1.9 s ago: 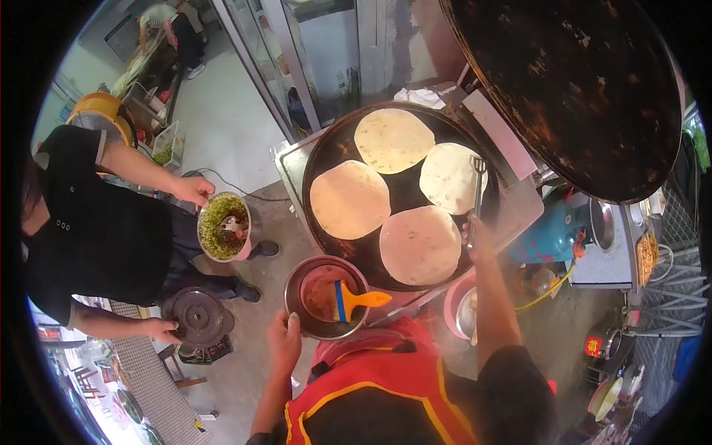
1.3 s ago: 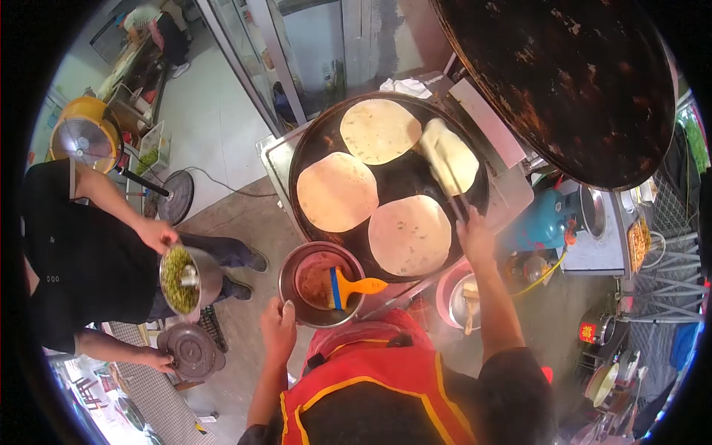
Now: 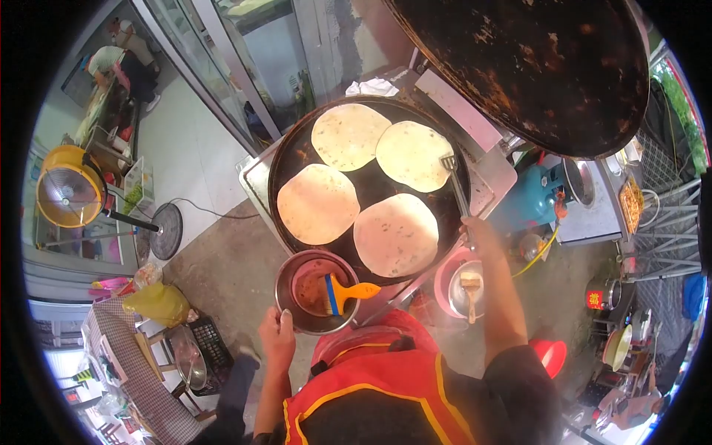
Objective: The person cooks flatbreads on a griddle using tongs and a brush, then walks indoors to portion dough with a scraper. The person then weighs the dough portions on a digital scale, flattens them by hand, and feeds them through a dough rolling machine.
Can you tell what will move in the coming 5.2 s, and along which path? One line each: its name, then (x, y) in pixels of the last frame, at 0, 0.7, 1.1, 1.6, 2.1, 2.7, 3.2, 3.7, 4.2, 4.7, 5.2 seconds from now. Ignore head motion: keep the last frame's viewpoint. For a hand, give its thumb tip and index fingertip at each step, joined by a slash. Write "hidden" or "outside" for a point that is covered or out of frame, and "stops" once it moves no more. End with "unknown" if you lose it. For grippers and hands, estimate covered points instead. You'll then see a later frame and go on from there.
steel oil pot: (317, 291) (322, 297) (318, 300) (320, 303) (324, 303) (287, 320) (267, 339) (273, 332) (287, 319) (291, 315) (294, 303)
orange and blue brush: (340, 294) (346, 300) (343, 303) (344, 304) (349, 305) (311, 322) (289, 337) (295, 330) (309, 318) (316, 317) (321, 308)
metal tongs: (458, 195) (464, 211) (475, 217) (436, 225) (435, 225) (379, 287) (323, 269) (453, 241) (453, 251) (442, 264) (500, 309)
round flatbread: (396, 235) (396, 235) (396, 235) (396, 235) (426, 209) (390, 238) (390, 238) (390, 238) (394, 233) (388, 235) (388, 233)
left hand: (285, 312)/(287, 320) (286, 316)/(288, 323) (285, 319)/(286, 326) (290, 324)/(292, 326) (291, 322)/(293, 328) (257, 339)/(262, 342) (246, 360)/(252, 363) (250, 353)/(256, 356) (259, 340)/(263, 345) (260, 334)/(264, 337) (264, 318)/(264, 329)
right hand: (465, 221)/(463, 225) (472, 241)/(470, 241) (491, 254)/(491, 250) (475, 243)/(476, 246) (471, 269)/(467, 249) (406, 321)/(405, 324) (336, 298)/(338, 302) (491, 274)/(493, 280) (490, 266)/(498, 272) (478, 291)/(478, 295) (491, 331)/(499, 325)

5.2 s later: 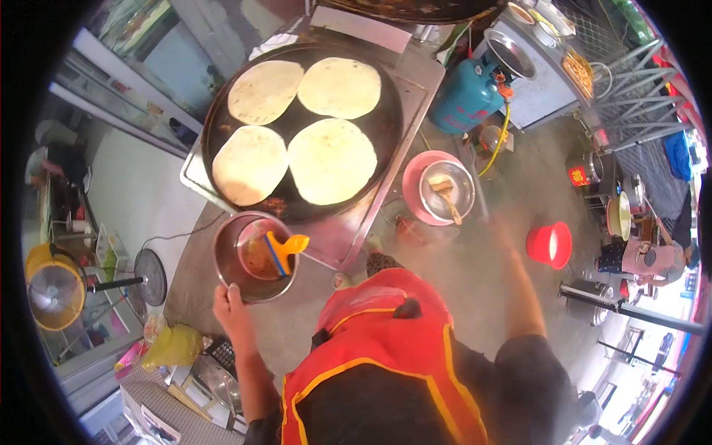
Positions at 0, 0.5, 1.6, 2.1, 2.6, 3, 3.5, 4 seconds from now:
steel oil pot: (256, 257) (243, 236) (287, 225) (272, 226) (232, 214) (220, 231) (225, 232) (241, 198)
orange and blue brush: (284, 251) (251, 234) (295, 217) (293, 212) (337, 140) (308, 120) (366, 118) (303, 122)
metal tongs: (481, 198) (455, 180) (437, 192) stops
left hand: (233, 286)/(237, 297) (235, 274)/(222, 265) (261, 250)/(258, 257) (248, 248)/(247, 252) (215, 248)/(219, 259) (206, 262)/(213, 272) (208, 265)/(215, 275) (222, 227)/(225, 236)
right hand: (479, 221)/(486, 213) (438, 206)/(454, 203) (293, 220)/(297, 211) (290, 207)/(300, 207) (344, 129)/(344, 133) (318, 123)/(313, 118) (367, 119)/(368, 117) (309, 116)/(308, 116)

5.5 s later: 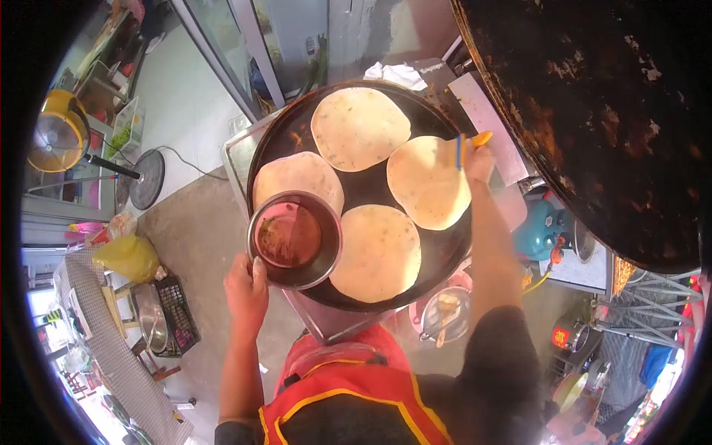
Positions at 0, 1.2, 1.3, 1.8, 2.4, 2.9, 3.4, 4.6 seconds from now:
steel oil pot: (295, 239) (275, 222) (255, 221) (235, 241) (231, 247) (232, 263) (216, 282) (206, 312)
orange and blue brush: (467, 147) (318, 199) (347, 165) (363, 95) (371, 120) (274, 205) (284, 220) hidden
left hand: (257, 259)/(252, 270) (246, 241)/(241, 243) (226, 243)/(224, 242) (205, 270)/(207, 274) (204, 274)/(204, 279) (209, 287)/(209, 288) (198, 306)/(201, 308) (200, 335)/(200, 334)
right hand: (465, 142)/(468, 147) (320, 192)/(324, 186) (358, 156)/(357, 154) (363, 102)/(369, 106) (369, 128)/(370, 124) (276, 199)/(276, 199) (292, 210)/(291, 216) (284, 245)/(286, 236)

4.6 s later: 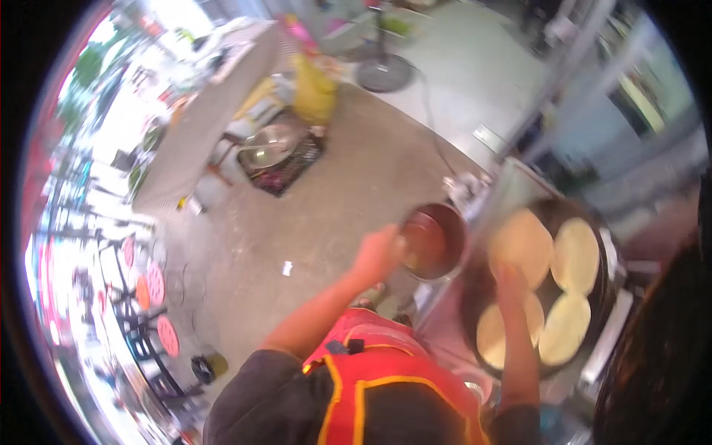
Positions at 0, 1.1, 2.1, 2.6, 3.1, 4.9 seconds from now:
steel oil pot: (432, 240) (395, 247) (353, 237) (289, 251) (264, 276) hidden
orange and blue brush: hidden (405, 255) (365, 244) (304, 252) (281, 271) hidden
round hinged griddle lid: (662, 356) (662, 356) (649, 327) (570, 290) (565, 296) hidden
left hand: (401, 242)/(393, 238) (365, 246)/(364, 245) (324, 237)/(322, 238) (264, 261)/(262, 265) (242, 291)/(244, 295) unknown

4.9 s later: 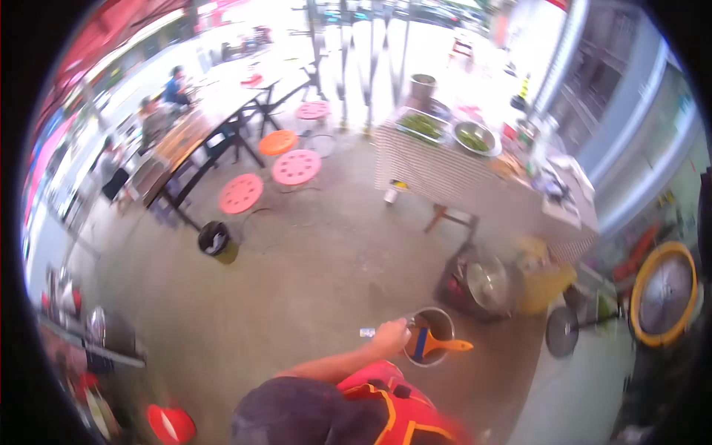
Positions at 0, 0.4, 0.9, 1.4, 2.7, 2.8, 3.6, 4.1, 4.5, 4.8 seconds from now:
steel oil pot: hidden (452, 354) (508, 313) (569, 325) outside outside outside outside (625, 419) (636, 405)
orange and blue brush: hidden (456, 363) (515, 327) (572, 332) outside outside outside outside (631, 418) (636, 407)

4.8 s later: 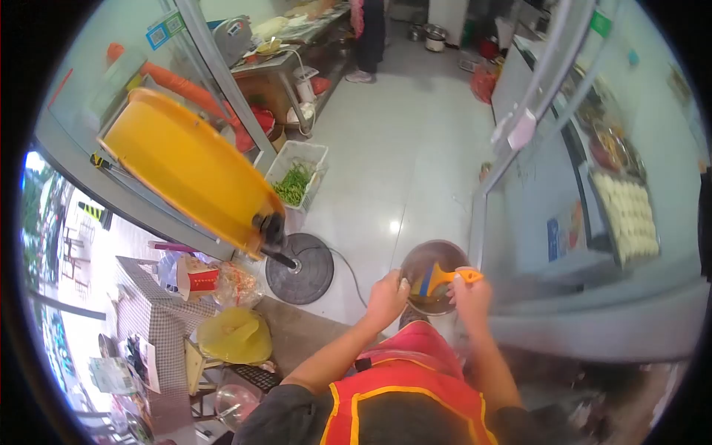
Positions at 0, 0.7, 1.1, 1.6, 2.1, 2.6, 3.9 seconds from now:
steel oil pot: (435, 277) (394, 103) (385, 50) (342, 16) (304, 9) (273, 2) (233, 40)
orange and blue brush: (441, 277) (403, 102) (392, 49) (347, 15) (308, 8) (276, 1) (235, 39)
left hand: (406, 282)/(401, 280) (375, 108)/(371, 113) (371, 54)/(368, 58) (333, 20)/(333, 23) (300, 13)/(301, 15) (269, 5)/(271, 7) (238, 41)/(237, 44)
right hand: (458, 277)/(457, 272) (460, 114)/(462, 112) (476, 142)/(478, 144) (418, 65)/(418, 65) (364, 30)/(364, 31) (336, 16)/(335, 18) (320, 17)/(321, 19)

